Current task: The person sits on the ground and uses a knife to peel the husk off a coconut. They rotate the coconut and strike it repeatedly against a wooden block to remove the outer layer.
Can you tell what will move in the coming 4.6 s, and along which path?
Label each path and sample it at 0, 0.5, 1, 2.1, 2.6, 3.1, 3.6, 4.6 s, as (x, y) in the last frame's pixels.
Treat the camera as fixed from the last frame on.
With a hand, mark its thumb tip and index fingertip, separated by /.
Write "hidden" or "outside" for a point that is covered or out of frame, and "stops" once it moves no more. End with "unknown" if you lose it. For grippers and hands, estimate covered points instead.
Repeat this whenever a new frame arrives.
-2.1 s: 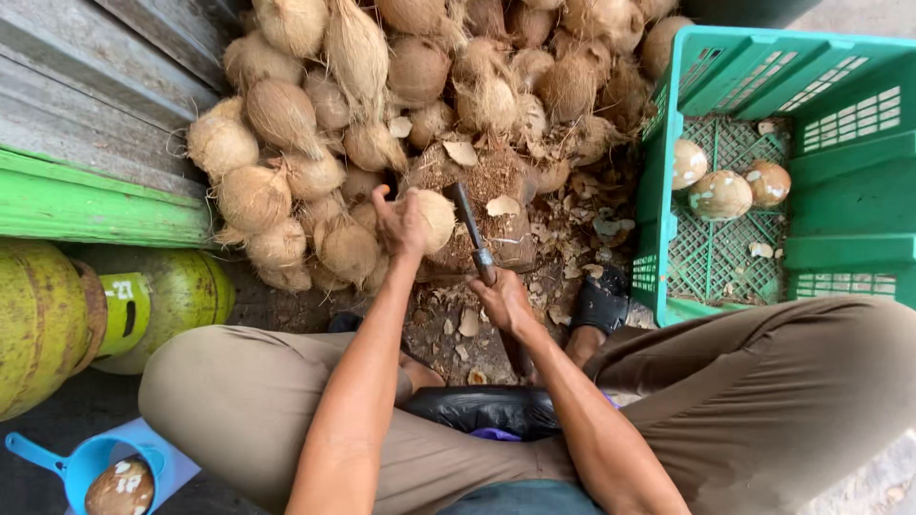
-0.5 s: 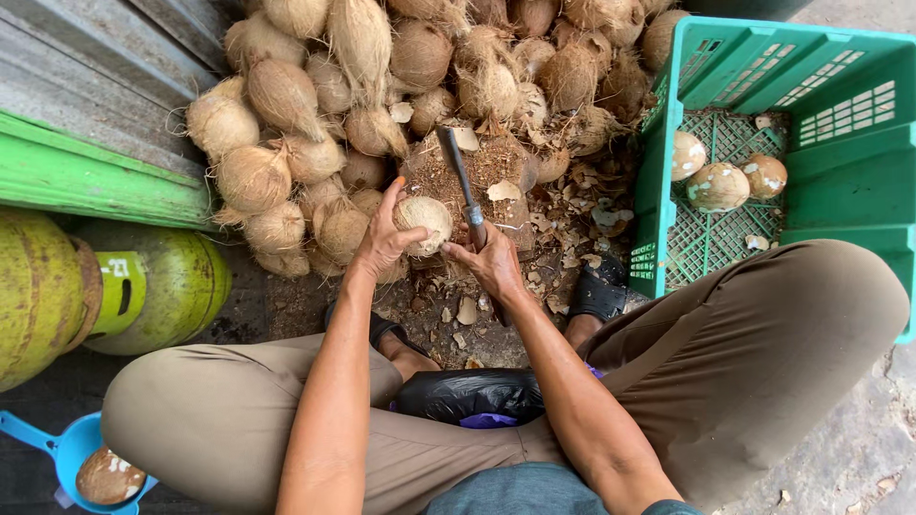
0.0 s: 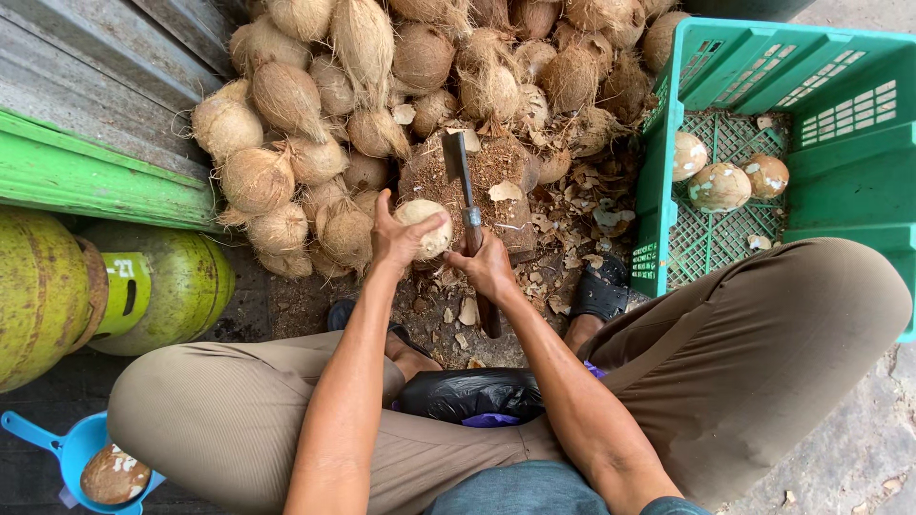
pale round coconut: (422, 229) (405, 196) (419, 220) (431, 212) stops
cleaver knife with wooden handle: (472, 220) (524, 174) (877, 47) (500, 230) (477, 246) (481, 237) (474, 240) (493, 231)
left hand: (444, 218)/(384, 189) (422, 208)/(376, 159) (452, 227)/(395, 188) (406, 177)/(418, 197) (406, 176)/(420, 193) (406, 175)/(417, 189) (406, 184)/(418, 199) (401, 176)/(410, 190)
right hand: (452, 255)/(466, 248) (527, 200)/(527, 199) outside (481, 251)/(484, 263) (468, 256)/(477, 274) (470, 249)/(472, 263) (463, 259)/(466, 267) (471, 246)/(476, 263)

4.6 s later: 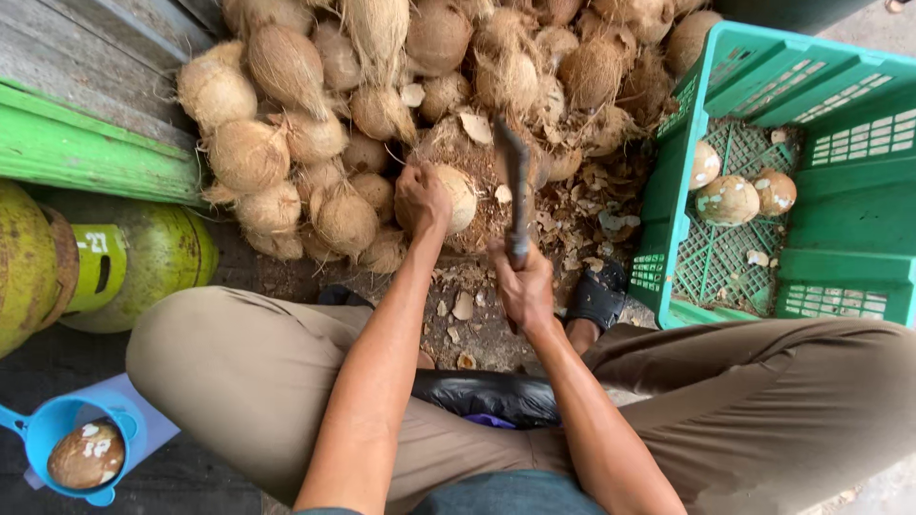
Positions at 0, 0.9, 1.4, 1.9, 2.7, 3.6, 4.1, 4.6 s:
cleaver knife with wooden handle: (517, 233) (494, 235) (492, 255) (502, 238) (491, 242) (492, 239) (493, 239) (500, 246)
right hand: (493, 247)/(495, 265) (482, 256)/(478, 267) (472, 263)/(484, 278) (481, 249)/(491, 275) (478, 246)/(484, 266) (481, 258)/(484, 267) (477, 260)/(497, 277) (488, 264)/(501, 280)

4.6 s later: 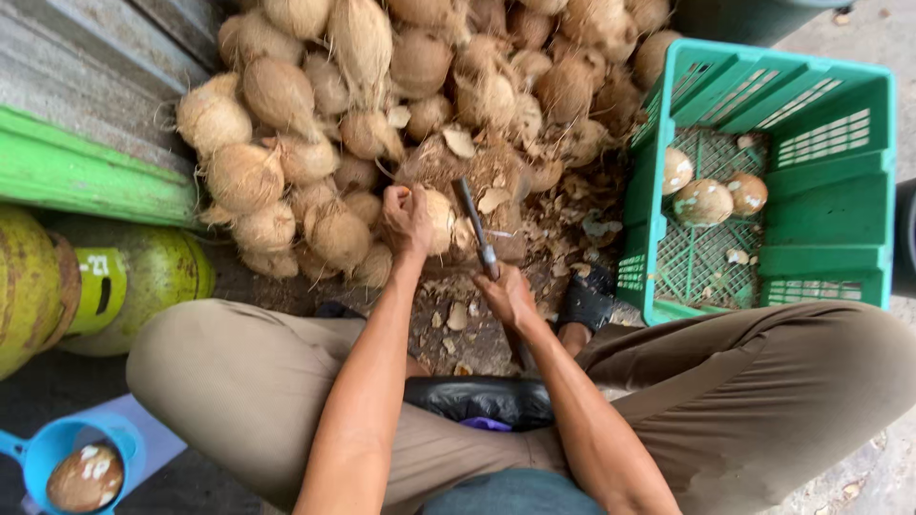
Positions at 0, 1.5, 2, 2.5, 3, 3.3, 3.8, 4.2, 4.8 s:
cleaver knife with wooden handle: (487, 256) (468, 255) (475, 243) (469, 242) (499, 247) (495, 251) (489, 247) (469, 253) (545, 227)
left hand: (416, 190)/(414, 201) (404, 187)/(402, 193) (402, 188)/(398, 196) (407, 194)/(401, 203) (414, 190)/(382, 180) (410, 195)/(388, 193) (397, 195)/(374, 203) (400, 193)/(379, 204) (411, 196)/(402, 205)
right hand: (476, 274)/(490, 289) (455, 263)/(468, 287) (456, 261)/(466, 281) (463, 261)/(465, 276) (478, 255)/(488, 271) (484, 270)/(497, 282) (471, 263)/(483, 283) (457, 268)/(465, 283) (520, 239)/(525, 255)

